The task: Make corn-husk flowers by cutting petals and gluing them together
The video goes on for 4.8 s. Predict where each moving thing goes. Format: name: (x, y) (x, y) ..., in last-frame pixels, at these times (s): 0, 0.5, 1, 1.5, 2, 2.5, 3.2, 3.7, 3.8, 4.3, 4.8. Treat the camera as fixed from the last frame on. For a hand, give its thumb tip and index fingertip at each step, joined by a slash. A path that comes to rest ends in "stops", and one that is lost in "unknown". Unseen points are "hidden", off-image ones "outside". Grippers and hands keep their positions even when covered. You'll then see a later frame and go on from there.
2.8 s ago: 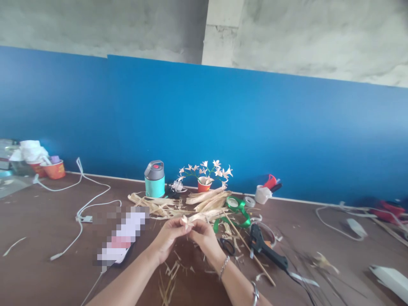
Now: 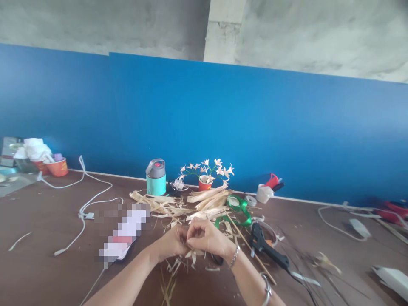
small corn-husk flower: (193, 253) (191, 239) (186, 222) (186, 221) (190, 218) (190, 220) (182, 212) (182, 215) (183, 216) (186, 223) (185, 218)
black-handled scissors: (217, 258) (217, 258) (217, 258) (217, 258) (217, 258) (217, 258) (222, 243) (233, 245) (227, 243) (213, 241) (218, 238)
left hand: (198, 256)/(196, 254) (198, 240)/(191, 241) (187, 223)/(181, 231) (188, 221)/(180, 229) (194, 228)/(192, 222) (192, 224)/(189, 228) (184, 217)/(183, 219) (185, 221)/(181, 222) (185, 223)/(181, 225) (191, 231)/(185, 233) (189, 224)/(185, 227)
right hand: (190, 243)/(189, 243) (192, 225)/(196, 229) (193, 219)/(195, 226) (192, 230)/(189, 226) (191, 228)/(191, 231) (191, 229)/(190, 233) (229, 250)/(221, 240) (232, 255)/(227, 244) (227, 253)/(220, 244) (215, 251)/(209, 249) (222, 244)/(212, 240)

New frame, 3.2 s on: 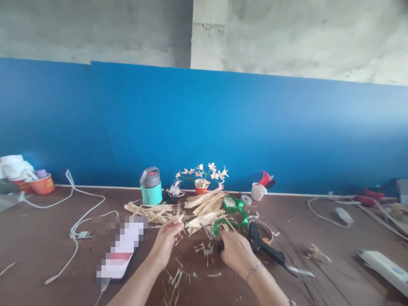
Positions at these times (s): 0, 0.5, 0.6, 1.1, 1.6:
small corn-husk flower: (180, 220) (181, 223) (182, 225) (185, 231) (183, 226)
black-handled scissors: (221, 247) (232, 249) (226, 248) (212, 248) (217, 244)
left hand: (183, 225)/(181, 227) (184, 229)/(180, 231) (184, 231)/(180, 233) (190, 239)/(185, 242) (188, 231)/(185, 235)
right hand: (229, 253)/(221, 243) (232, 258)/(226, 247) (227, 258)/(220, 248) (215, 257)/(210, 255) (222, 248)/(212, 245)

